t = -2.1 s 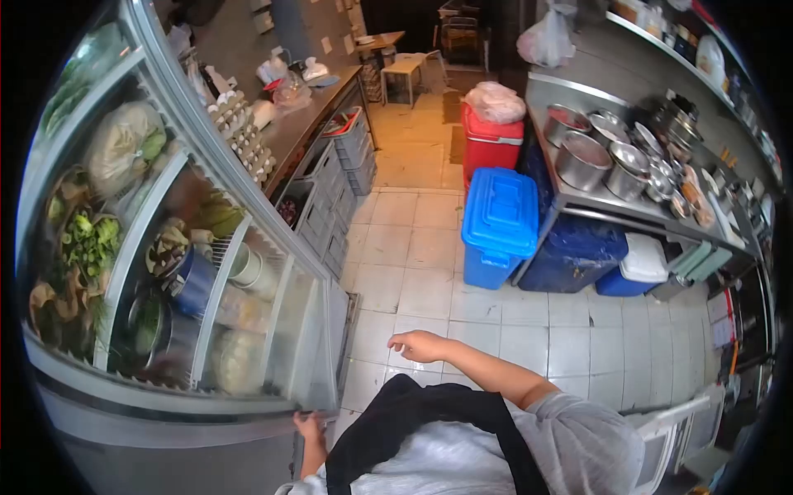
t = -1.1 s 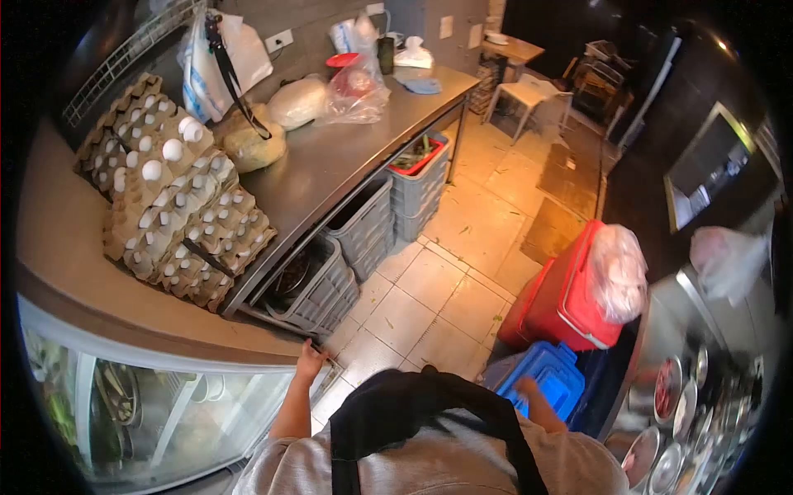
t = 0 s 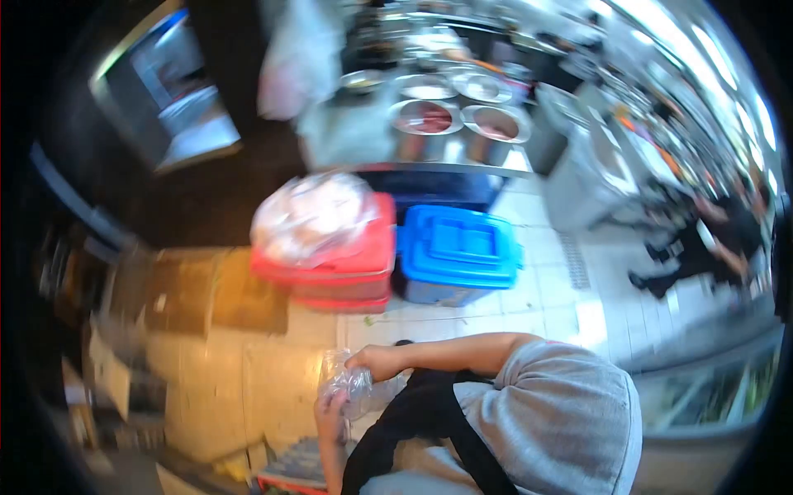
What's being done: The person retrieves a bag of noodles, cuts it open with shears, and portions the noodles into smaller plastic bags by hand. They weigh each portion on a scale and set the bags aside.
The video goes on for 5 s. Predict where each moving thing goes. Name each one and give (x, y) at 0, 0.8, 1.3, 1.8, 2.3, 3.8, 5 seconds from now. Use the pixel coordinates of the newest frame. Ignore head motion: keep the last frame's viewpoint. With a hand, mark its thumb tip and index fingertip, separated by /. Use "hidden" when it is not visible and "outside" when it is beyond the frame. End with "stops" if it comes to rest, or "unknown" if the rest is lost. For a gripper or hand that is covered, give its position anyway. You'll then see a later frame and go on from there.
crumpled clear plastic bag: (348, 382) (643, 271) (652, 188) (658, 127) hidden hidden hidden
left hand: (342, 391)/(345, 388) (596, 259)/(591, 261) (634, 201)/(623, 177) (629, 129)/(630, 125) unknown
right hand: (373, 388)/(345, 377) (615, 289)/(617, 270) (635, 203)/(636, 198) (640, 188)/(640, 189) unknown

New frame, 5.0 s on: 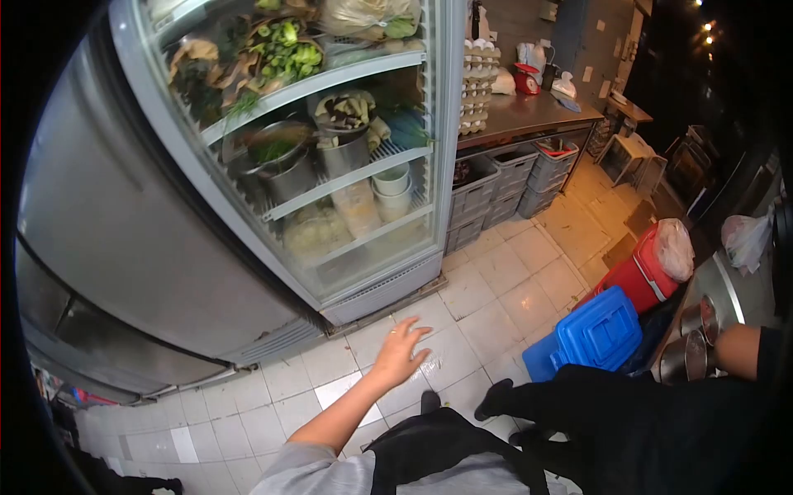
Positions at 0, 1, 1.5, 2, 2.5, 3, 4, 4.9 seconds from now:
black lanyard with keys: hidden (476, 42) (476, 42) (470, 34) (518, 23) (469, 14) (457, 20) (478, 17)
left hand: (427, 351)/(428, 330) (502, 174)/(502, 159) (527, 105)/(520, 100) (482, 76)/(472, 74) (526, 46)/(522, 45) (502, 79)/(501, 81) (501, 82)/(499, 82) (466, 66)/(456, 65)
right hand: (498, 394)/(501, 395) (561, 256)/(562, 259) (594, 227)/(596, 231) (569, 119)/(568, 120) (535, 44)/(533, 40) outside outside (508, 74)/(506, 74)

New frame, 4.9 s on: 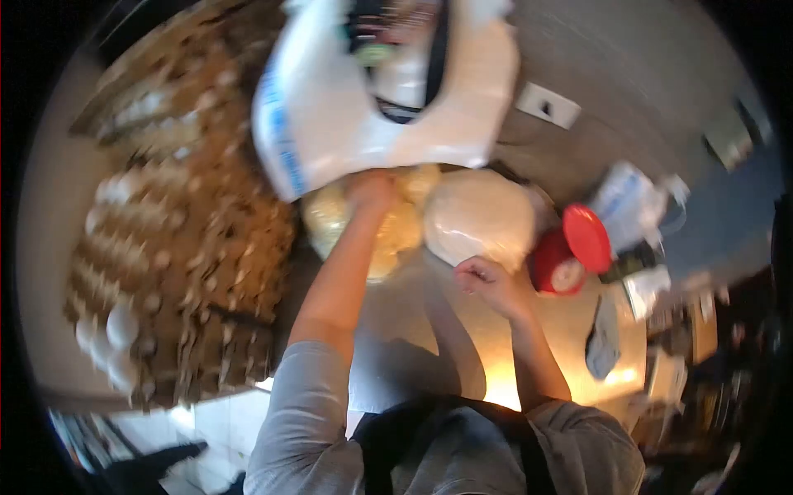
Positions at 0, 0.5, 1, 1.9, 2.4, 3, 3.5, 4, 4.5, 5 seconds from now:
clear bag of yellow noodles: (365, 223) (374, 210) (386, 315) (394, 336) (387, 353) (337, 388) stops
left hand: (390, 178)/(367, 166) (372, 152)/(367, 152) (361, 310)/(365, 309) (423, 338)/(403, 330) (410, 410)/(401, 398) outside outside (181, 491)/(185, 493) (102, 403)/(106, 405) (102, 403)/(104, 404)
right hand: (462, 277)/(459, 274) (558, 375)/(555, 374) (570, 364)/(568, 362) (603, 341)/(614, 330) (583, 340)/(598, 329) outside (127, 441)/(125, 439) (60, 398)/(60, 396) (47, 329)/(46, 325) (36, 294)/(35, 285)

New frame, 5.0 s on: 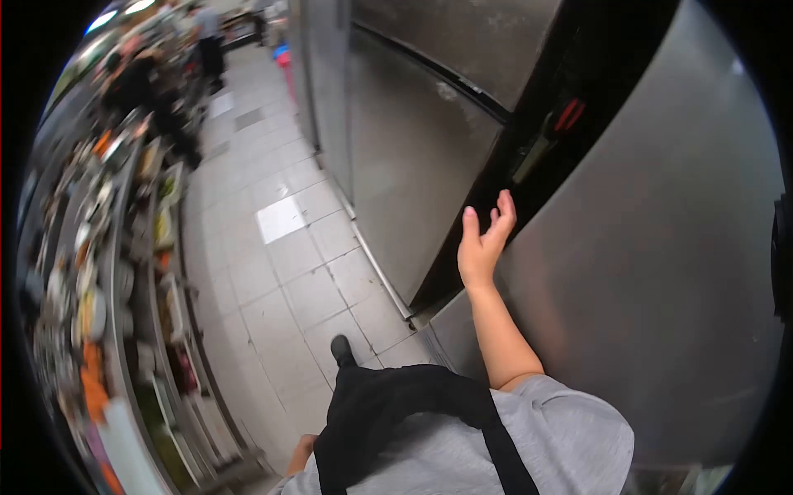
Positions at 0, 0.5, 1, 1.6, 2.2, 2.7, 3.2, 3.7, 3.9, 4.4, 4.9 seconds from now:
red and black kitchen shears: (553, 134) (550, 144) (541, 169) (462, 490) outside outside hidden hidden hidden hidden hidden
left hand: (315, 428)/(316, 430) (278, 250)/(279, 250) (366, 283)/(367, 284) (459, 489)/(443, 484) outside outside outside unknown
right hand: (474, 212)/(505, 194) (570, 97)/(576, 112) (482, 192)/(534, 187) outside outside outside unknown

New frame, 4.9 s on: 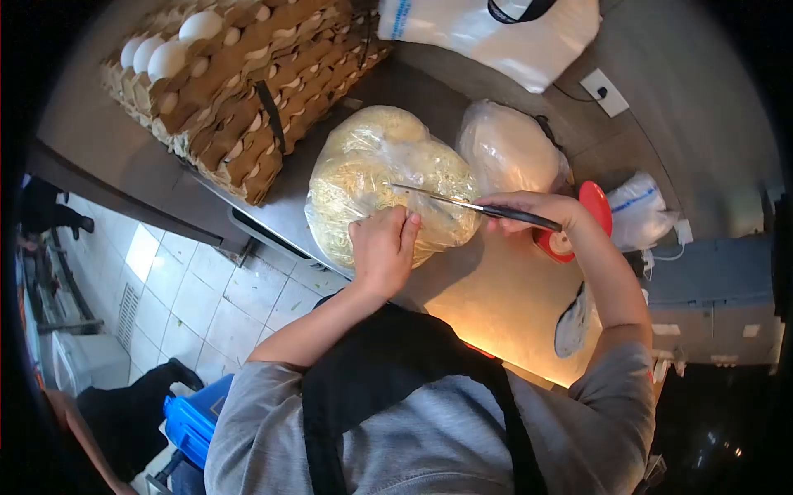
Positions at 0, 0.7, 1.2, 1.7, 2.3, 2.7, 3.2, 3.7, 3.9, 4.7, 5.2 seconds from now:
clear bag of yellow noodles: (390, 186) (388, 182) (400, 186) (392, 182) (410, 149) (409, 131) stops
red and black kitchen shears: (477, 208) (474, 194) (517, 281) stops
translucent white plastic bag: hidden hidden hidden hidden hidden hidden (468, 49) (542, 240) (509, 278) (473, 289) (485, 310)
left hand: (416, 218)/(404, 230) (421, 246)/(414, 245) (417, 169)/(423, 149) (379, 80)/(376, 76) (383, 40)/(376, 40) (403, 42)/(399, 34) (390, 117)/(390, 112) (479, 203)/(464, 152) (480, 232)/(473, 196) (455, 284)/(452, 266) (466, 322)/(474, 296)
right hand: (500, 231)/(476, 210) (498, 212)/(472, 200) (520, 302)/(535, 280) (414, 254)/(417, 245) (488, 160)/(491, 161) (491, 89)/(496, 72) (489, 87)/(485, 82) (578, 302)/(572, 293) (557, 326)/(558, 320) (521, 309)/(525, 309) (539, 313)/(543, 312)

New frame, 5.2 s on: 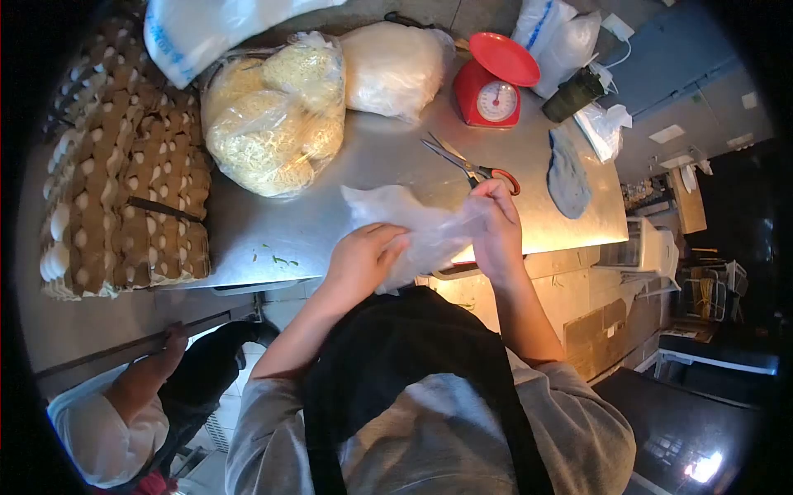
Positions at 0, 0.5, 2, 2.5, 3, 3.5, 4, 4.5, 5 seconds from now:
translucent white plastic bag: (415, 231) (427, 190) (297, 314) (367, 252) (352, 242) (394, 195) (380, 187) (383, 199) (395, 198)
left hand: (405, 256)/(398, 224) (388, 296)/(368, 260) (287, 326)/(261, 301) (354, 307)/(342, 265) (261, 282)/(245, 264) (310, 242)/(299, 217) (322, 221)/(310, 196) (327, 236)/(311, 210) (300, 60)/(293, 53)
right hand: (478, 197)/(483, 194) (502, 156)/(508, 139) (315, 290)/(283, 254) (384, 183)/(389, 149) (472, 198)/(450, 176) (494, 172)/(491, 152) (451, 172)/(445, 148) (436, 197)/(433, 185) (480, 171)/(478, 160)

